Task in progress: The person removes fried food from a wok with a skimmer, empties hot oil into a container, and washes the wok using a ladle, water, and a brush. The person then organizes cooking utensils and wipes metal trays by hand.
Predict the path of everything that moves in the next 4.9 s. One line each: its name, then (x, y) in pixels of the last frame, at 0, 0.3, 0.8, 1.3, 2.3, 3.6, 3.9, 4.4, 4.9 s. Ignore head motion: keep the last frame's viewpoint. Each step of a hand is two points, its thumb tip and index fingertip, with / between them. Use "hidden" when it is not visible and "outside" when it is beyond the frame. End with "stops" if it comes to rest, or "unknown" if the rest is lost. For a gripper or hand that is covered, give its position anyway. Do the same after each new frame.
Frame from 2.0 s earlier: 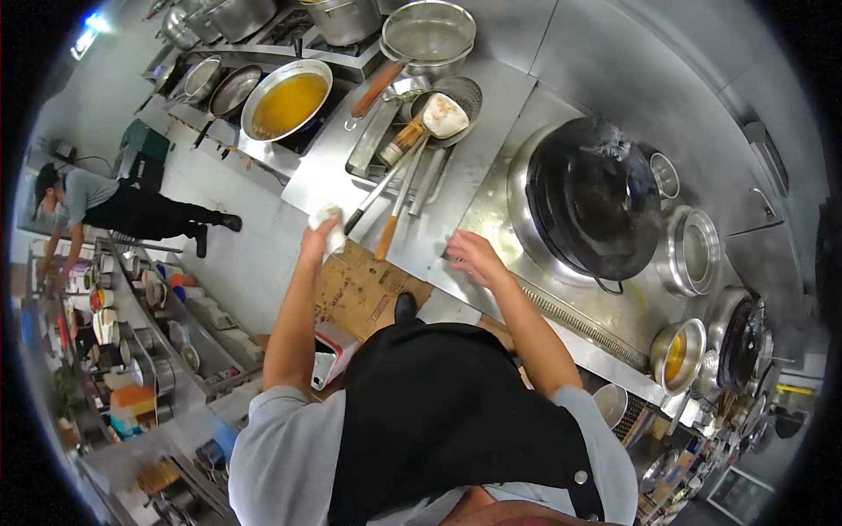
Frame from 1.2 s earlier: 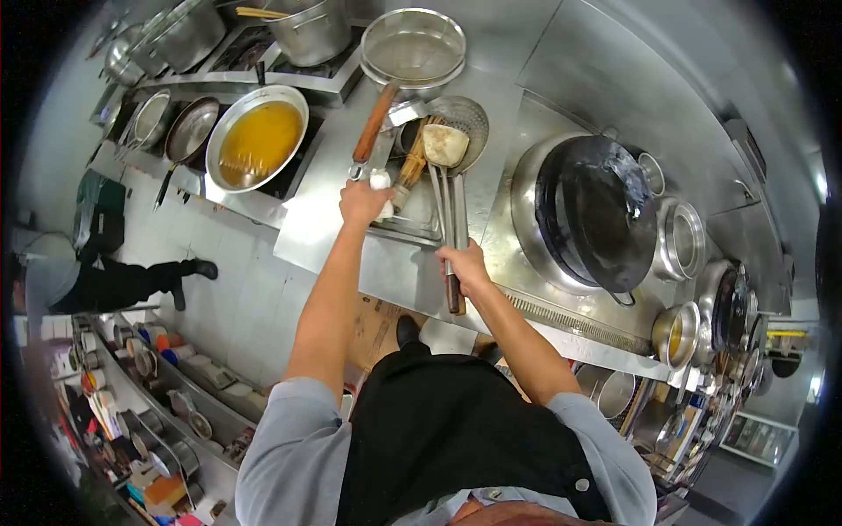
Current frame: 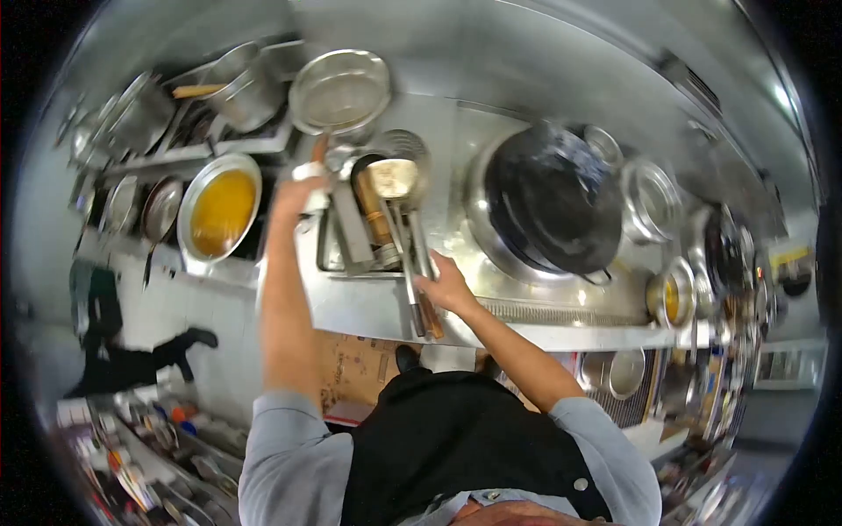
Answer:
white cloth: (312, 184) (383, 185) (581, 328) (591, 289) (360, 218) (573, 209) (588, 222) (334, 307) (320, 248)
large mesh strainer with wooden handle: (339, 92) (367, 62) (598, 171) (569, 191) stops
bunch of long spatulas and skimmer: (400, 208) (404, 214) (404, 214) (404, 214) (396, 207) (598, 202) (582, 228) stops
flat metal scrapers: (350, 226) (350, 226) (350, 226) (350, 226) (342, 201) (551, 174) (554, 198) (549, 209) (549, 209)
bamboo wok brush: (374, 210) (374, 210) (374, 210) (374, 210) (374, 210) (374, 210) (374, 210) (392, 255) (448, 207)
left hand: (319, 179)/(310, 177) (399, 186)/(397, 177) (592, 314)/(592, 320) (598, 276)/(598, 280) (367, 231)/(359, 226) (572, 221)/(564, 212) (590, 233)/(578, 207) (351, 303)/(334, 299) (330, 255)/(318, 244)
right hand: (416, 277)/(430, 250) (469, 242)/(465, 228) (638, 273)/(633, 275) (623, 277)/(617, 280) (377, 273)/(393, 259) (597, 262)/(593, 265) (617, 278)/(612, 276) (386, 260)/(395, 253) (437, 220)/(435, 188)

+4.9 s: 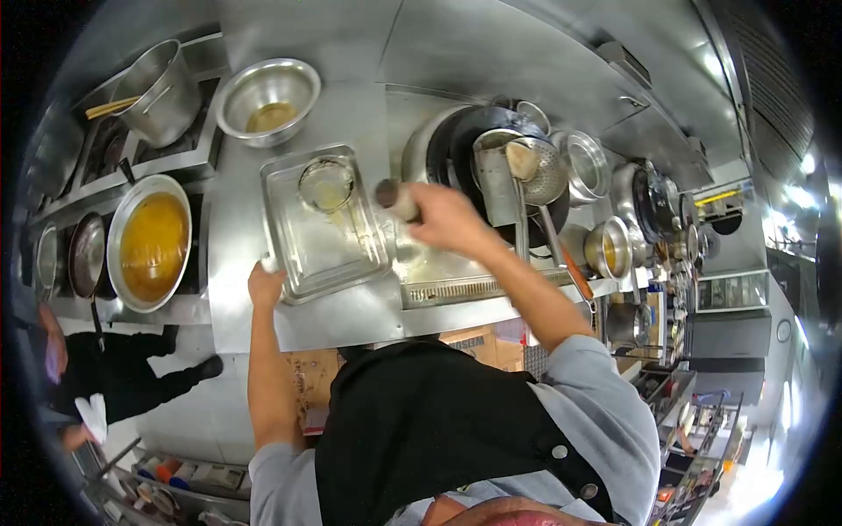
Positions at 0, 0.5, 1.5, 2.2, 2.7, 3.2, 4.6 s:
white cloth: (270, 264) (270, 307) (264, 306) (485, 363) (364, 361) (228, 140) (541, 79)
bamboo wok brush: (401, 201) (538, 169) (535, 181) stops
steel mixing bowl: (268, 101) (268, 101) (268, 101) (268, 101) (268, 101) (267, 100) (539, 115)
left hand: (283, 270)/(266, 260) (288, 312)/(277, 295) (285, 302)/(266, 297) (492, 371)/(483, 362) (372, 353)/(361, 346) (245, 120)/(242, 128) (541, 98)/(534, 78)
right hand: (414, 223)/(406, 190) (485, 177)/(476, 167) (619, 203)/(632, 183) (510, 324)/(516, 322) (498, 305)/(515, 298) (485, 411)/(488, 405) (502, 419)/(505, 414)

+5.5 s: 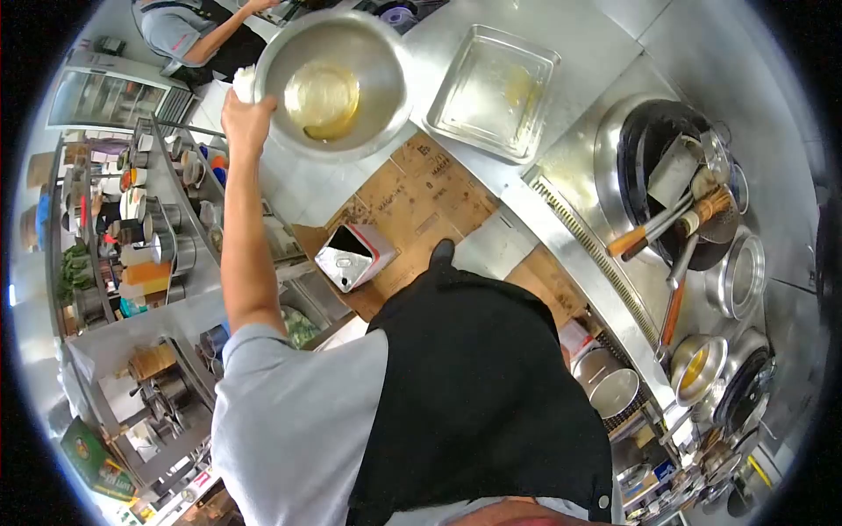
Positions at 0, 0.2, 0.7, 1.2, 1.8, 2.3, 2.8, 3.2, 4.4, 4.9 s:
white cloth: (245, 85) (247, 83) (728, 117) (764, 395) (769, 372) (810, 218) (718, 237) (573, 191) hidden (567, 463)
steel mixing bowl: (334, 85) (331, 90) (711, 169) (743, 368) (741, 363) (780, 165) (716, 162) (710, 158) stops
rectangular steel tray: (493, 93) (493, 93) (493, 93) (493, 93) (493, 93) (493, 93) (493, 93) (493, 93) hidden (573, 525)
left hand: (273, 92)/(256, 80) (270, 96)/(254, 84) (725, 164)/(733, 125) (758, 393)/(769, 394) (761, 377)/(773, 369) (804, 212)/(818, 210) (709, 225)/(727, 229) (585, 199)/(573, 180) unknown
right hand: (558, 342)/(555, 342) (537, 346)/(534, 347) (537, 389)/(532, 391) (526, 443)/(519, 441) (533, 437)/(525, 434) (557, 400)/(555, 398) (524, 391)/(521, 394) (563, 387)/(559, 387) unknown

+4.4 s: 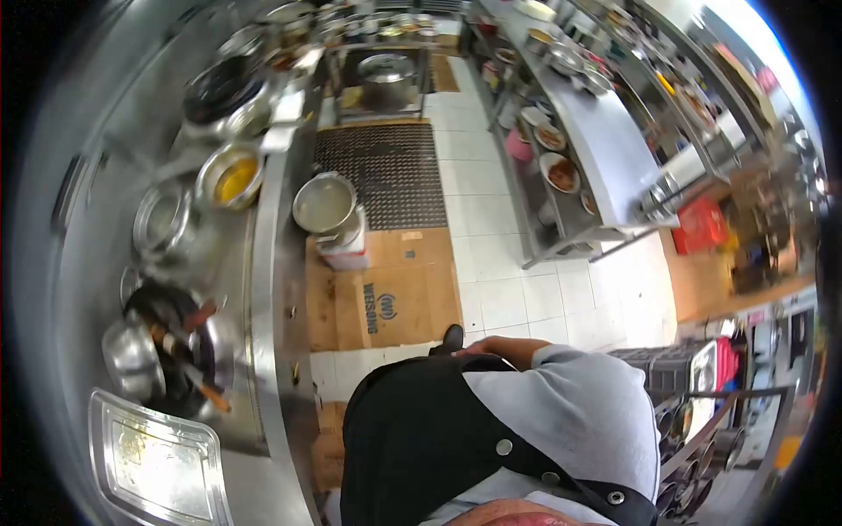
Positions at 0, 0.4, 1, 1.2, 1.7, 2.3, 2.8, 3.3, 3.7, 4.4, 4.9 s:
white cloth: hidden (341, 275) (542, 141) (557, 143) (515, 170) (466, 356) (373, 338) (298, 314) (333, 238) hidden hidden
rectangular steel tray: hidden (381, 153) (582, 135) (592, 144) (617, 142) (617, 142) hidden hidden hidden hidden hidden

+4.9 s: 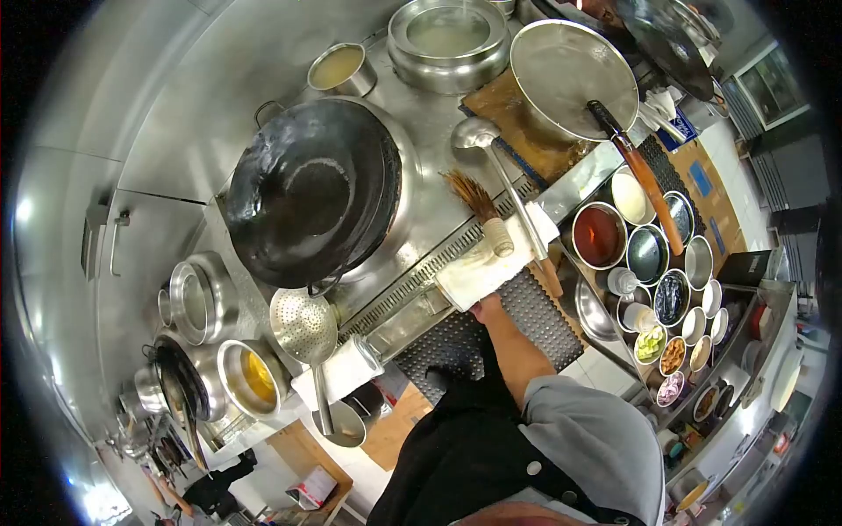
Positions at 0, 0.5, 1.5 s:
white cloth: hidden (354, 456) (318, 292)
long steel ladle: (504, 184) (504, 184) (470, 127)
left hand: (399, 477)/(395, 479) (367, 455)/(358, 452) (316, 276)/(317, 275)
right hand: (477, 277)/(471, 276) (476, 273)/(472, 269) (476, 238)/(481, 222)

